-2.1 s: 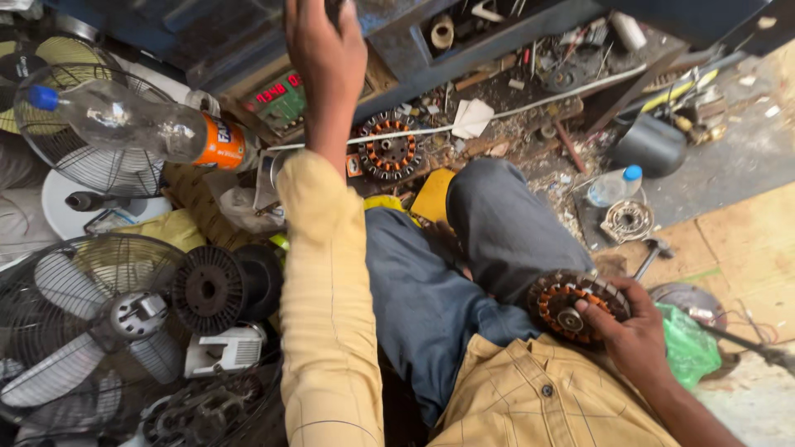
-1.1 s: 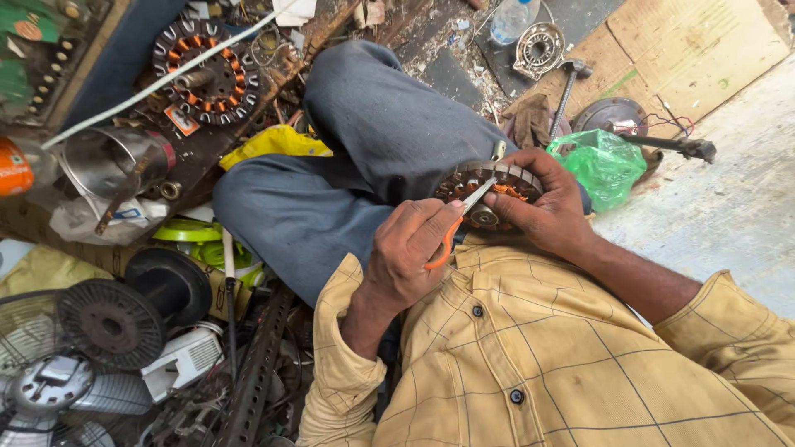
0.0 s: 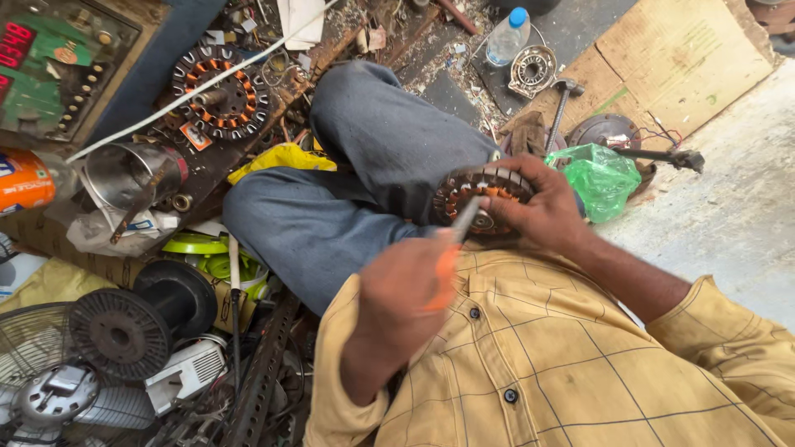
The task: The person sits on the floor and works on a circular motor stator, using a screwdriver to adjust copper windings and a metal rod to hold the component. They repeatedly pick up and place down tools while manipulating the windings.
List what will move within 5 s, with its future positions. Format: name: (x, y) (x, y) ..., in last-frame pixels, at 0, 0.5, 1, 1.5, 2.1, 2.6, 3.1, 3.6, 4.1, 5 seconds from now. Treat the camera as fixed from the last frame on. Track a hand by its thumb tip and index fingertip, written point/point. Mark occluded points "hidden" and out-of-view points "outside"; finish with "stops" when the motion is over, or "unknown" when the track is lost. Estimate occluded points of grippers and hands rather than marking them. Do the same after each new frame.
round motor stator with copper windings and shaft: (484, 201) (485, 208) (496, 212) (528, 210) (482, 207) (480, 213) (480, 214) (480, 216) (477, 203) (486, 214)
orange-handled scissors: (450, 258) (416, 224) (477, 183) hidden hidden (432, 183) (439, 181) (499, 253) (497, 247) outside
left hand: (445, 269)/(448, 232) (426, 227)/(407, 213) (476, 188)/(474, 160) (527, 184)/(532, 151) (514, 245)/(518, 230) (434, 187)/(426, 158) (447, 186)/(437, 157) (491, 240)/(482, 236) (485, 238)/(481, 233) outside
right hand: (486, 208)/(490, 177) (487, 223)/(493, 193) (503, 218)/(496, 198) (504, 218)/(497, 200) (497, 224)/(490, 200) (491, 222)/(485, 201) (491, 223)/(483, 202) (489, 226)/(485, 204) (488, 215)/(484, 194) (506, 215)/(502, 194)

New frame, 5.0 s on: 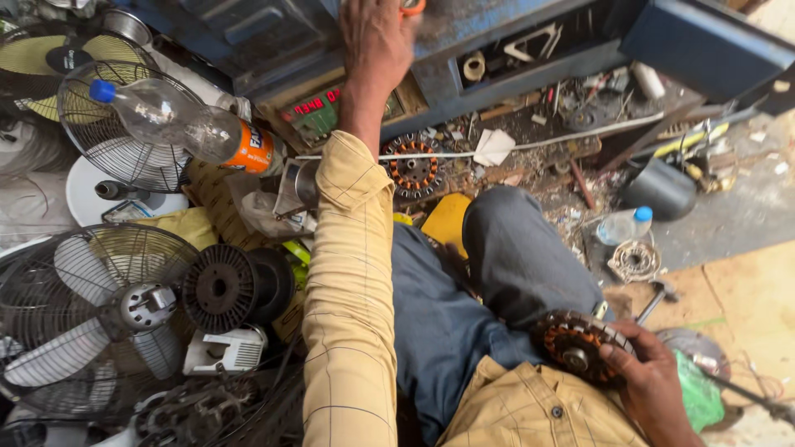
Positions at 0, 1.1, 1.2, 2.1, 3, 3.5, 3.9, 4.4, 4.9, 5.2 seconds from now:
round motor stator with copper windings and shaft: (584, 345) (577, 330) (579, 335) (590, 330) (594, 338) (598, 351) (601, 339) (599, 342) (608, 345) (594, 318)
orange-handled scissors: (411, 6) (406, 20) stops
small white insulation paper piece: hidden hidden hidden hidden hidden (575, 318) (606, 326) (607, 335) (600, 323) hidden
left hand: (420, 18)/outside (480, 38)/outside (476, 38)/outside (570, 307)/(577, 299) (591, 335)/(610, 321) (566, 321)/(573, 313) (594, 334)/(603, 325) (590, 342)/(606, 336) (593, 319)/(595, 315) (538, 290)/(541, 279)
right hand: (604, 356)/(606, 336) (602, 336)/(603, 317) (602, 336)/(603, 317) (610, 334)/(613, 314) (611, 340)/(614, 323) (612, 361)/(616, 346) (611, 353)/(613, 335) (601, 355)/(610, 339) (603, 355)/(611, 341) (614, 331)/(617, 308)

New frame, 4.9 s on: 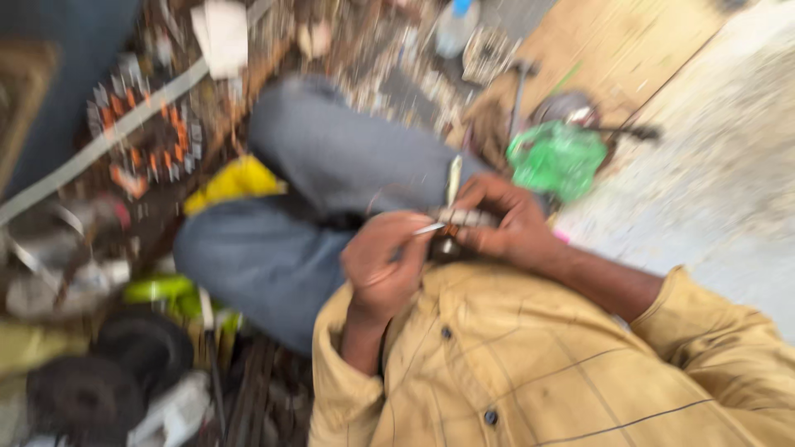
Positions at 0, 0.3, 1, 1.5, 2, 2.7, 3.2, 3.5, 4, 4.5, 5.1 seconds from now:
round motor stator with copper windings and shaft: (462, 226) (431, 215) (425, 239) (451, 214) (443, 215) (443, 219) (441, 221) (443, 220) (451, 219) (446, 223) (440, 251)
small white insulation paper piece: (430, 228) hidden hidden hidden hidden (426, 225) (431, 223) (434, 223) (439, 226) (443, 230) (445, 252)
left hand: (423, 226)/(418, 226) (366, 222)/(363, 207) (370, 206)/(369, 195) (418, 238)/(418, 236) (421, 244)/(425, 237) (424, 233)/(423, 225) (427, 239)/(429, 225) (435, 244)/(433, 227) (443, 240)/(440, 231) (439, 234)/(419, 210) (432, 268)/(413, 252)
right hand: (463, 239)/(463, 220) (452, 218)/(448, 186) (435, 254)/(438, 226) (452, 235)/(454, 205) (455, 225)/(444, 208) (448, 231)/(445, 211) (447, 233)/(445, 212) (447, 233)/(443, 211) (452, 233)/(446, 210) (451, 238)/(449, 210) (460, 272)/(458, 231)

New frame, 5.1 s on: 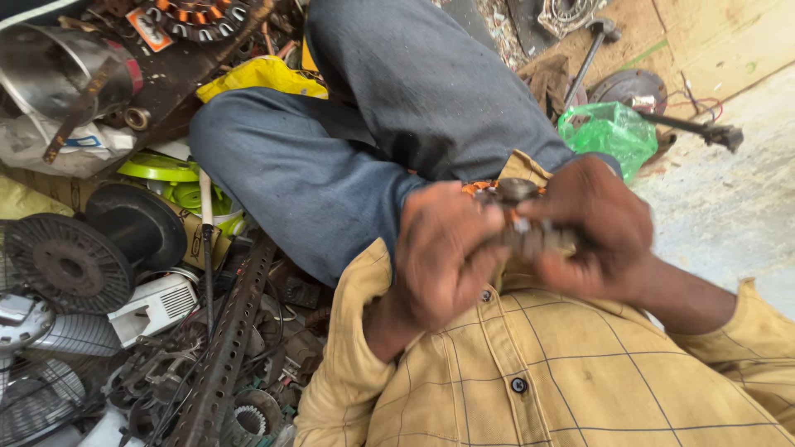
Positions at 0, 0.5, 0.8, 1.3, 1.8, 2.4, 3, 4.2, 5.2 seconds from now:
round motor stator with copper windings and shaft: (515, 223) (508, 169) (511, 169) (514, 169) (516, 177) (519, 179) (516, 182) (496, 176) (495, 173)
left hand: (501, 241)/(490, 219) (494, 191)/(511, 172) (467, 171)/(474, 140) (479, 166)/(484, 151) (486, 172)/(490, 156) (488, 170)/(493, 152) (499, 191)/(494, 173) outside outside
right hand: (530, 252)/(541, 205) (508, 189)/(516, 160) (515, 194)/(525, 161) (548, 188)/(539, 153) (540, 198)/(533, 166) (541, 200)/(534, 168) (521, 198)/(517, 176) (512, 172)/(508, 153) (510, 170)/(508, 152)

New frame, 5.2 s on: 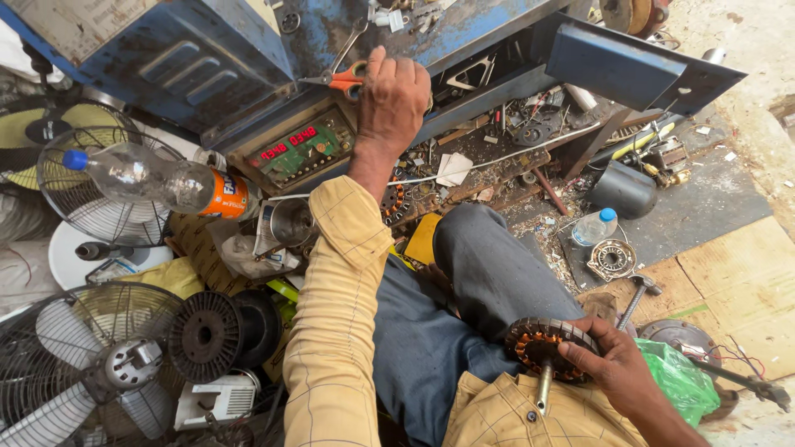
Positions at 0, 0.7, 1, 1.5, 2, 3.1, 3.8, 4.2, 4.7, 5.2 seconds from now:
round motor stator with copper windings and shaft: (553, 348) (558, 342) (557, 348) (565, 341) (565, 343) (565, 342) (568, 342) (563, 338) (562, 340) (571, 343)
left hand: (416, 80)/(414, 70) (420, 92)/(418, 98) (491, 296)/(487, 294) (552, 339)/(557, 327) (546, 344)/(563, 339) (561, 347)/(567, 338) (549, 336)/(561, 329) (551, 341)/(558, 334) (558, 342)/(566, 333) (565, 334)/(591, 326)

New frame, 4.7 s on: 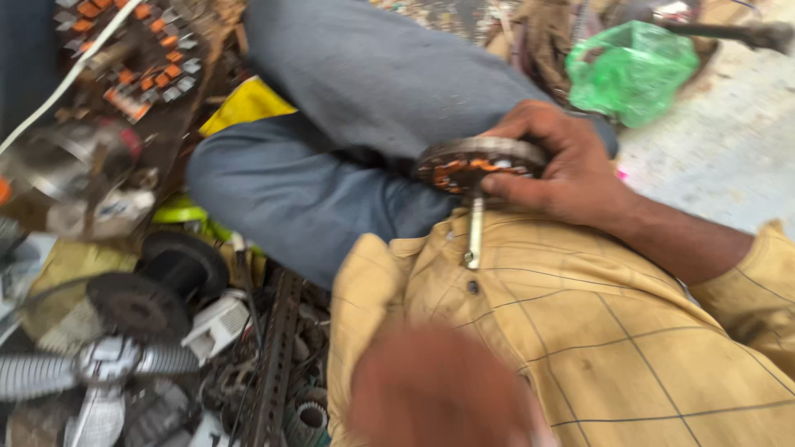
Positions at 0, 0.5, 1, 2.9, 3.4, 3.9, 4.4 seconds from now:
round motor stator with copper windings and shaft: (481, 165) (494, 161) (485, 163) (484, 178) (499, 168) (489, 143) (494, 156)
orange-handled scissors: hidden hidden hidden hidden (284, 174) (312, 178) (321, 183)
left hand: (451, 211)/(452, 202) (471, 173)/(498, 151) (439, 182)/(430, 186) unknown
right hand: (494, 187)/(493, 151) (497, 174)/(500, 142) (491, 180)/(491, 148) (496, 189)/(498, 153) (499, 168)/(510, 135) (493, 147)/(512, 115) (494, 153)/(481, 133)

